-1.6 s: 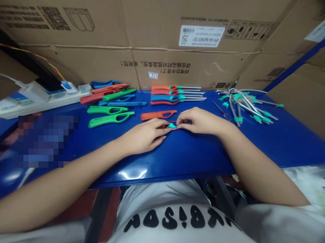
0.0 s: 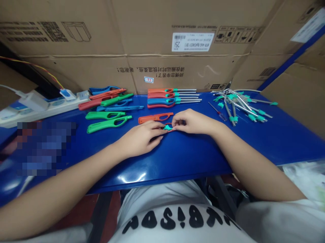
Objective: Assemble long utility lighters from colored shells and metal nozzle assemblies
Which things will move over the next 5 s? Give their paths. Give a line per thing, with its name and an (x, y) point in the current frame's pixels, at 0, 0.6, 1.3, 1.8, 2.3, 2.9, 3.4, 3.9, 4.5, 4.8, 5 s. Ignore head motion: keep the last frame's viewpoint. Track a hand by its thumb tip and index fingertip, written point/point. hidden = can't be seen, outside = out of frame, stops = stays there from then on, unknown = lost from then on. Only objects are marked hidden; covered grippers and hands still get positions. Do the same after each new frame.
red lighter body with metal nozzle: (166, 129) (161, 132) (162, 132) (162, 132) (161, 132) (161, 132) (163, 125) (162, 119) (154, 125) (159, 123) (159, 122)
red lighter shell cover half: (154, 118) (155, 117) (159, 124) (160, 130) (159, 130) (159, 131) (162, 123) (162, 118) (153, 125) (159, 122) (158, 121)
left hand: (162, 137)/(170, 133) (146, 123)/(151, 119) (158, 129)/(158, 123) (155, 136)/(157, 132) (153, 136)/(155, 133) (153, 137)/(154, 134) (156, 128)/(154, 128) (153, 124)/(154, 120) (158, 117)/(155, 130) (158, 127)/(157, 123) (157, 127)/(155, 124)
right hand: (175, 128)/(174, 130) (176, 118)/(165, 116) (171, 126)/(165, 120) (170, 132)/(165, 126) (170, 132)/(165, 126) (170, 133)/(164, 127) (170, 126)/(173, 126) (172, 122)/(176, 120) (172, 120)/(163, 117) (171, 122)/(165, 120) (168, 124)/(163, 120)

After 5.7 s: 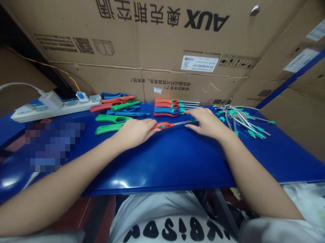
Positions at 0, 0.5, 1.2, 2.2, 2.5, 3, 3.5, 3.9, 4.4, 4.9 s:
red lighter body with metal nozzle: (160, 126) (163, 131) (165, 133) (160, 136) (159, 134) (162, 128) (163, 128) (165, 131) stops
red lighter shell cover half: (160, 124) (163, 130) (165, 132) (160, 134) (159, 132) (162, 127) (163, 127) stops
left hand: (159, 130)/(153, 128) (161, 134)/(156, 131) (163, 135)/(158, 132) (158, 137)/(154, 136) (158, 136)/(153, 137) (159, 132)/(157, 126) (159, 133)/(157, 132) (158, 135)/(159, 128) stops
right hand: (186, 125)/(183, 115) (175, 132)/(173, 130) (175, 137)/(181, 138) (172, 140)/(178, 143) (174, 138)/(177, 141) (176, 131)/(175, 131) (178, 129)/(178, 129) (182, 129)/(183, 130) (187, 129)/(189, 128) (186, 129)/(187, 129)

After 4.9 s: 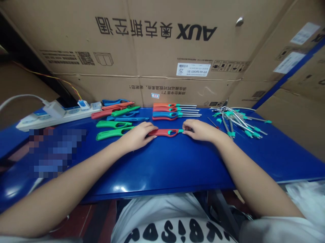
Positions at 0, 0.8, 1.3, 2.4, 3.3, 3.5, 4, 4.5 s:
red lighter body with metal nozzle: (164, 133) (166, 135) (165, 135) (166, 134) (159, 138) (171, 140) stops
red lighter shell cover half: (164, 132) (165, 134) (164, 134) (165, 134) (159, 137) (171, 139) stops
small red-handled screwdriver: (213, 124) (217, 128) (202, 114) (179, 117) (148, 135) (147, 138) (149, 136) (165, 120)
left hand: (157, 136)/(159, 131) (159, 139)/(160, 129) (155, 141)/(156, 129) (157, 130)/(157, 119) (154, 139)/(157, 132) (153, 139)/(156, 132) (152, 139)/(157, 132) (160, 144)/(161, 136)
right hand: (184, 132)/(185, 132) (219, 130)/(223, 131) (203, 115)/(205, 115) (180, 118)/(178, 117) (150, 136)/(149, 135) (150, 139)/(147, 138) (151, 139)/(148, 137) (174, 110)/(175, 116)

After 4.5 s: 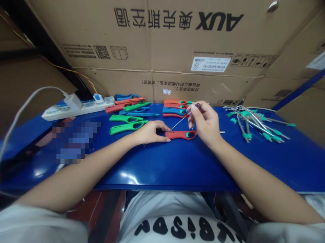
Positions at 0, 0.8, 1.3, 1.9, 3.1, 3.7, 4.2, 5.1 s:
red lighter body with metal nozzle: (181, 135) (181, 135) (181, 135) (181, 135) (185, 137) (183, 138) (182, 141) (184, 144)
red lighter shell cover half: (180, 134) (180, 134) (180, 134) (180, 134) (185, 137) (183, 138) (182, 140) (184, 143)
small red-handled screwdriver: (187, 115) (192, 113) (191, 114) (191, 115) (181, 123) (183, 119) (179, 123) (179, 129)
left hand: (170, 141)/(171, 133) (177, 133)/(175, 132) (177, 136)/(175, 134) (178, 137)/(176, 135) (179, 144)/(177, 143) (174, 145)/(178, 134) (174, 147)/(178, 140) (178, 150)/(176, 145)
right hand: (191, 105)/(189, 112) (198, 99)/(196, 108) (197, 102)/(194, 110) (197, 103)/(193, 111) (183, 120)/(175, 106) (181, 118)/(181, 102) (177, 123)/(175, 110) (179, 123)/(170, 113)

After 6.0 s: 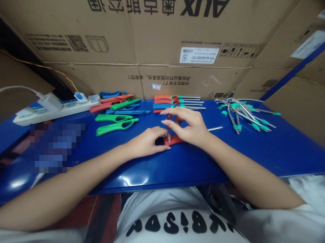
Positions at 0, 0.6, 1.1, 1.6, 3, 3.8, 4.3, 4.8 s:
red lighter body with metal nozzle: (175, 140) (174, 141) (175, 140) (176, 140) (176, 140) (176, 140) (173, 140) (169, 142)
red lighter shell cover half: (175, 140) (174, 140) (175, 140) (176, 139) (176, 139) (176, 139) (173, 140) (169, 141)
small red-handled screwdriver: (169, 125) (169, 126) (168, 125) (168, 125) (168, 130) (168, 128) (167, 127) (196, 105)
right hand: (166, 122)/(161, 117) (169, 120)/(157, 114) (167, 121)/(158, 114) (165, 121)/(161, 116) (165, 126)/(161, 121) (168, 121)/(159, 120) (168, 123)/(155, 121) (166, 131)/(154, 129)

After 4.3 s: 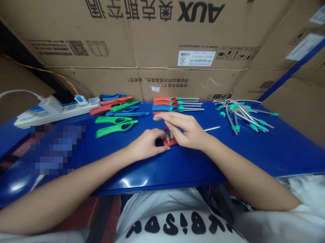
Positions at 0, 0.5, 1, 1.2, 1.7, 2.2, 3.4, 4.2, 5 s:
red lighter body with metal nozzle: (172, 142) (168, 143) (169, 135) (172, 133) (167, 95) stops
red lighter shell cover half: (172, 141) (168, 143) (169, 135) (171, 133) (167, 94) stops
small red-handled screwdriver: (166, 128) (193, 107) (217, 89) (223, 97) (216, 106) hidden hidden hidden hidden
left hand: (169, 147)/(167, 144) (168, 147)/(169, 144) (160, 142)/(163, 133) (163, 137)/(167, 130) (160, 96)/(163, 92) (162, 97)/(165, 94) (160, 98)/(159, 95) (152, 87)/(151, 83) (131, 110)/(132, 110)
right hand: (167, 125)/(154, 123) (165, 132)/(153, 131) (211, 90)/(209, 90) (220, 96)/(217, 98) (216, 109)/(212, 108) (212, 118)/(207, 115) (211, 118)/(206, 114) (209, 113)/(208, 112) (209, 103)/(207, 101)

